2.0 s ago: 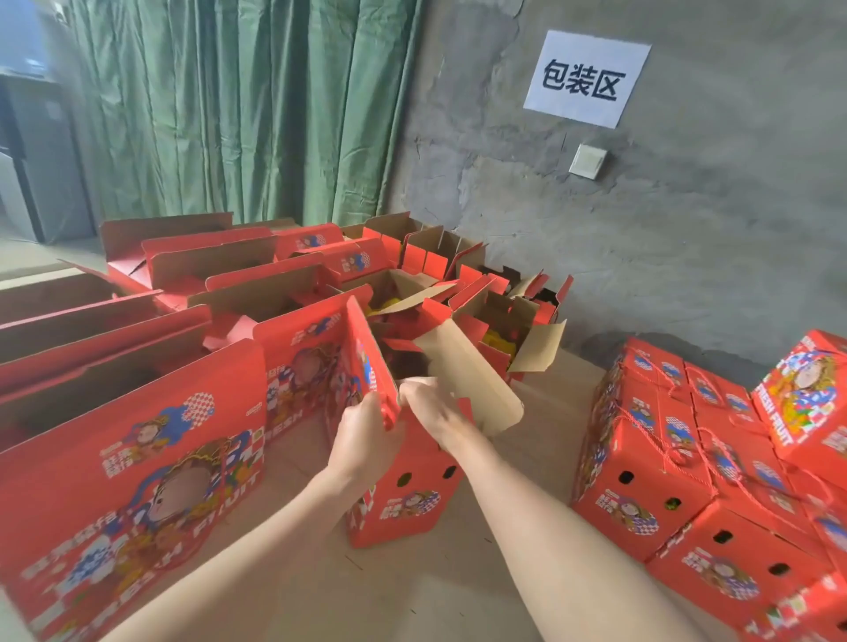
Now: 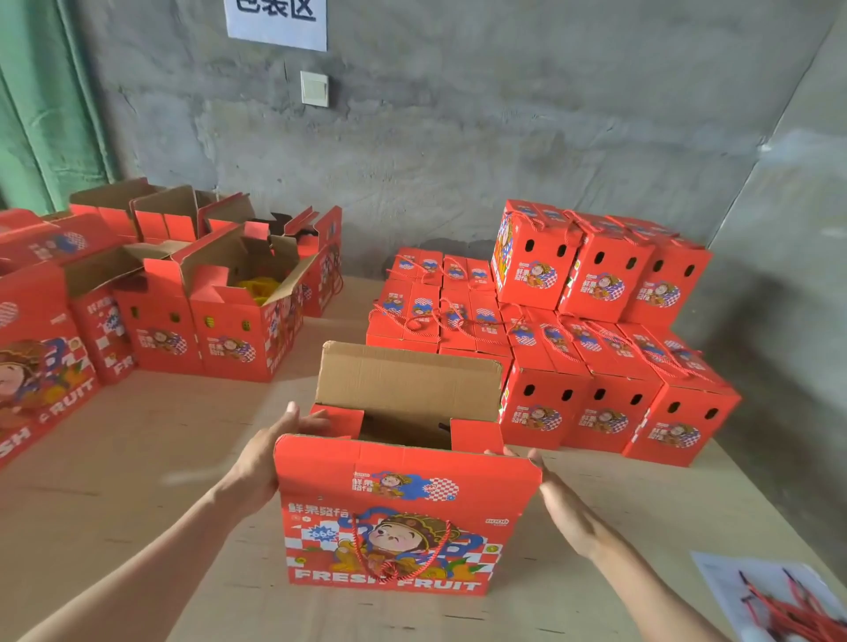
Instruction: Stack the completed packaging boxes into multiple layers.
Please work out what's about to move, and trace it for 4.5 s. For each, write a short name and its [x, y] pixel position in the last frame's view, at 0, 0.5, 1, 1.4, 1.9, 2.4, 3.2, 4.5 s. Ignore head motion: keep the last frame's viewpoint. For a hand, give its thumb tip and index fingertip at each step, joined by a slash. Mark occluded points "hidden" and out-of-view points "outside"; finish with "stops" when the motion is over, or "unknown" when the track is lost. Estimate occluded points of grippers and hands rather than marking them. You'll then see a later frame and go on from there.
left hand: [296, 404]/[326, 426] [271, 404]/[328, 422] [315, 432]/[328, 426] [311, 426]/[315, 416] [320, 434]/[320, 439] [318, 438]/[293, 386] [366, 441]/[339, 419] [362, 433]/[366, 397]
right hand: [541, 442]/[494, 443] [531, 453]/[484, 460] [490, 445]/[486, 442] [489, 444]/[490, 452] [480, 449]/[488, 452] [470, 447]/[508, 396] [474, 448]/[464, 423] [465, 466]/[453, 432]

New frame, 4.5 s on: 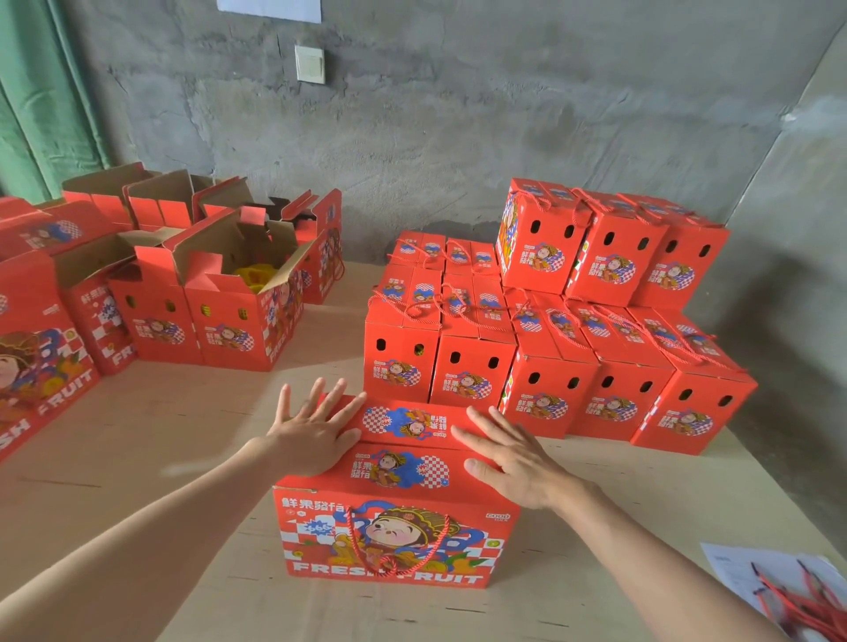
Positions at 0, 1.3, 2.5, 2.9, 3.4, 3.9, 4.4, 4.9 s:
red fruit gift box with rope handles: [397, 492] [437, 472] [438, 476] [445, 477] [457, 362] [420, 448] [416, 437] [440, 308]
left hand: [359, 424]/[363, 387] [409, 423]/[421, 396] [418, 309]/[429, 300] [407, 346]/[408, 334] [417, 293]/[413, 282] [385, 429]/[368, 393] [373, 415]/[341, 369] [405, 324]/[407, 241]
right hand: [465, 459]/[453, 423] [474, 462]/[482, 427] [451, 342]/[440, 350] [454, 329]/[452, 329] [466, 142]/[470, 149] [421, 300]/[421, 303] [395, 277]/[384, 284] [419, 70]/[401, 71]

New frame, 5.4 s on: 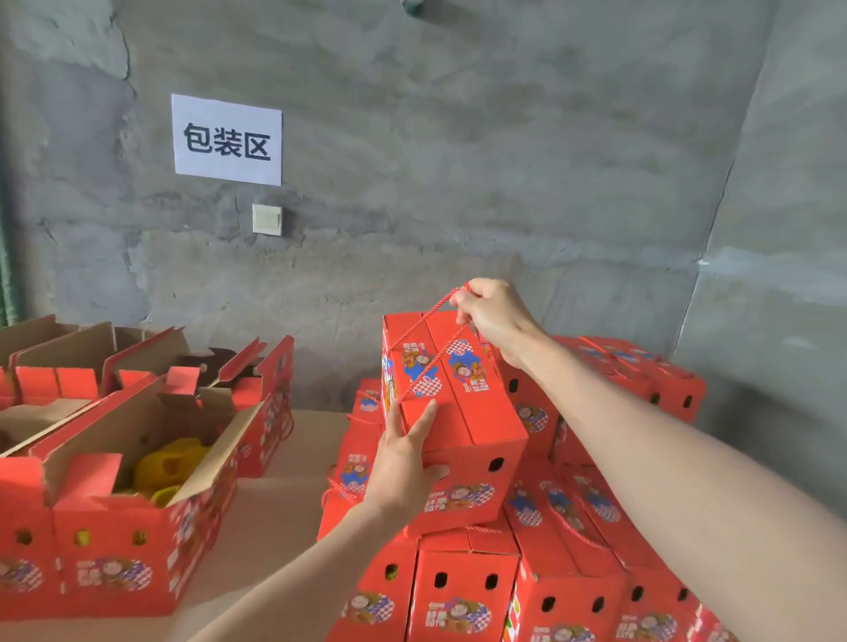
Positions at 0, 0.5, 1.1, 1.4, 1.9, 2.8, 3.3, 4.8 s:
red fruit gift box with rope handles: [450, 417] [453, 417] [448, 386] [450, 375] stops
red fruit gift box with rope handles: [148, 503] [148, 503] [148, 503] [148, 503] [148, 503] [148, 503] [150, 503] outside
left hand: [441, 467]/[430, 395] [423, 451]/[410, 418] [399, 490]/[391, 467] [394, 531]/[385, 501] [230, 556]/[235, 562] outside outside outside
right hand: [460, 293]/[452, 309] [454, 407]/[443, 359] [452, 377]/[441, 337] [402, 475]/[400, 448] [292, 501]/[273, 494] [149, 518]/[144, 467] [117, 508]/[106, 500] outside

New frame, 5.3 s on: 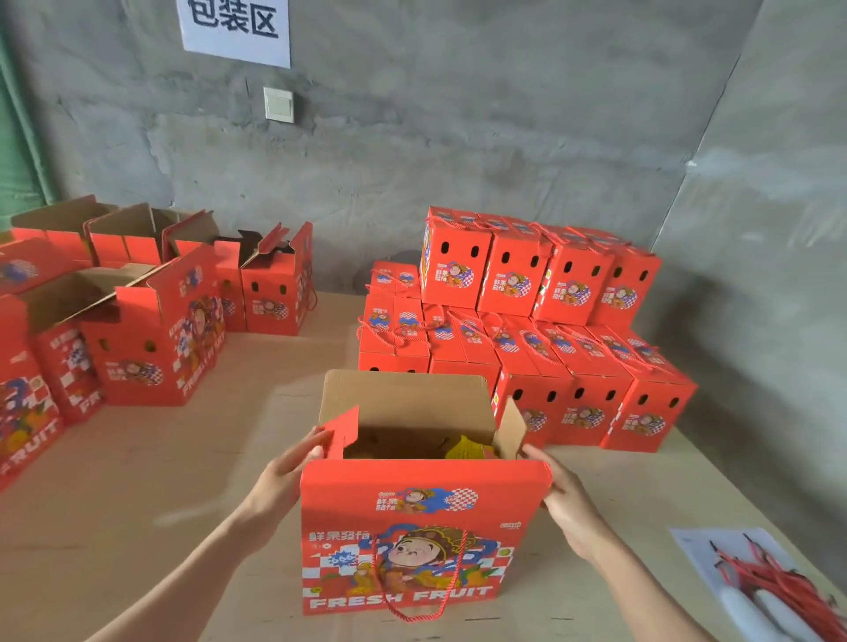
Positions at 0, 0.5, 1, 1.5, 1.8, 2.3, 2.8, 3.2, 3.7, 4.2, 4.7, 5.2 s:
right hand: [522, 475]/[513, 448] [518, 487]/[500, 455] [539, 477]/[496, 462] [500, 456]/[486, 454] [500, 452]/[496, 459] [494, 462]/[492, 463] [492, 459]/[488, 444] [475, 440]/[477, 450] [470, 452]/[508, 401] [470, 452]/[465, 444] [467, 460]/[453, 427] [468, 459]/[450, 429]

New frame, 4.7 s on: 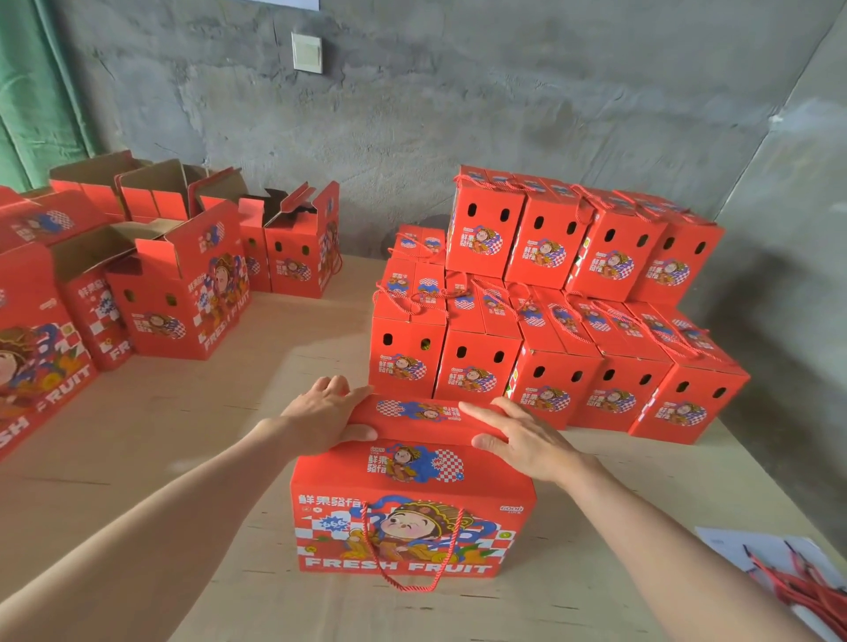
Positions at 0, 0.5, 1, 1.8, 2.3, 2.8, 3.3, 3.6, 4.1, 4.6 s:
red fruit gift box with rope handles: [410, 487] [410, 488] [408, 486] [408, 488] [409, 484] [410, 485] [412, 485] [413, 486] [428, 480] [449, 499]
left hand: [378, 430]/[372, 381] [383, 428]/[379, 380] [404, 430]/[390, 386] [400, 415]/[397, 377] [377, 427]/[393, 391] [390, 426]/[395, 389] [394, 458]/[390, 412] [395, 460]/[398, 416] [462, 491]/[454, 452] [459, 461]/[459, 423]
right hand: [470, 438]/[460, 402] [471, 436]/[456, 403] [470, 434]/[453, 404] [469, 441]/[458, 407] [474, 434]/[456, 406] [455, 443]/[448, 403] [441, 465]/[430, 421] [463, 431]/[442, 414] [482, 440]/[475, 411] [464, 489]/[466, 441]

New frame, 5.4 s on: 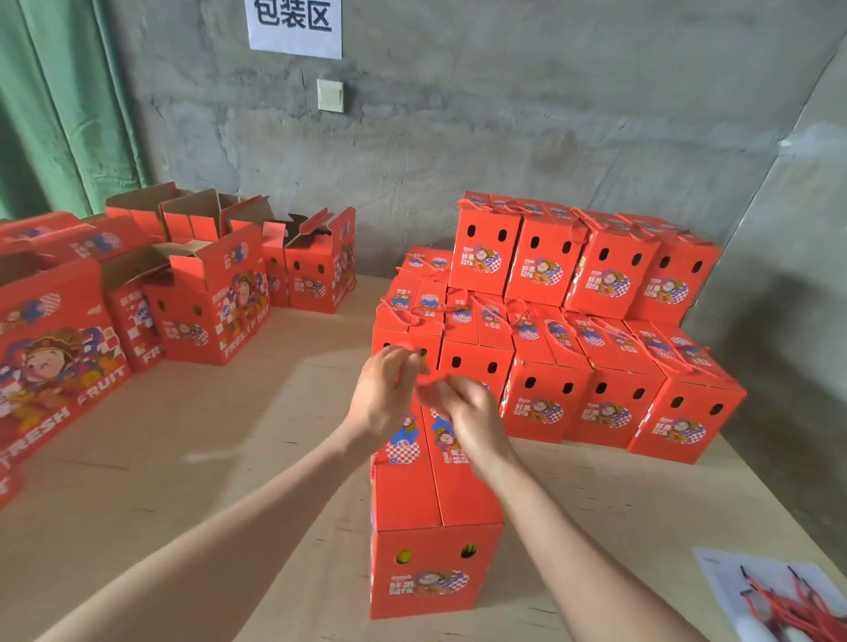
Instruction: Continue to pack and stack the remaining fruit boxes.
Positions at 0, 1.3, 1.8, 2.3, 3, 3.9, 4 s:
red fruit gift box with rope handles: [430, 503] [409, 464] [403, 412] [407, 290] [422, 258] [429, 237] [428, 237]
left hand: [410, 357]/[420, 382] [376, 449]/[369, 415] [363, 378]/[343, 342] [383, 303]/[381, 250] [392, 266]/[390, 235] [390, 309]/[403, 294] [396, 310]/[407, 305]
right hand: [435, 386]/[422, 396] [391, 373]/[390, 375] [383, 246]/[378, 253] [396, 123]/[385, 128] [405, 265]/[384, 218] [422, 245]/[408, 210] [425, 266]/[418, 235]

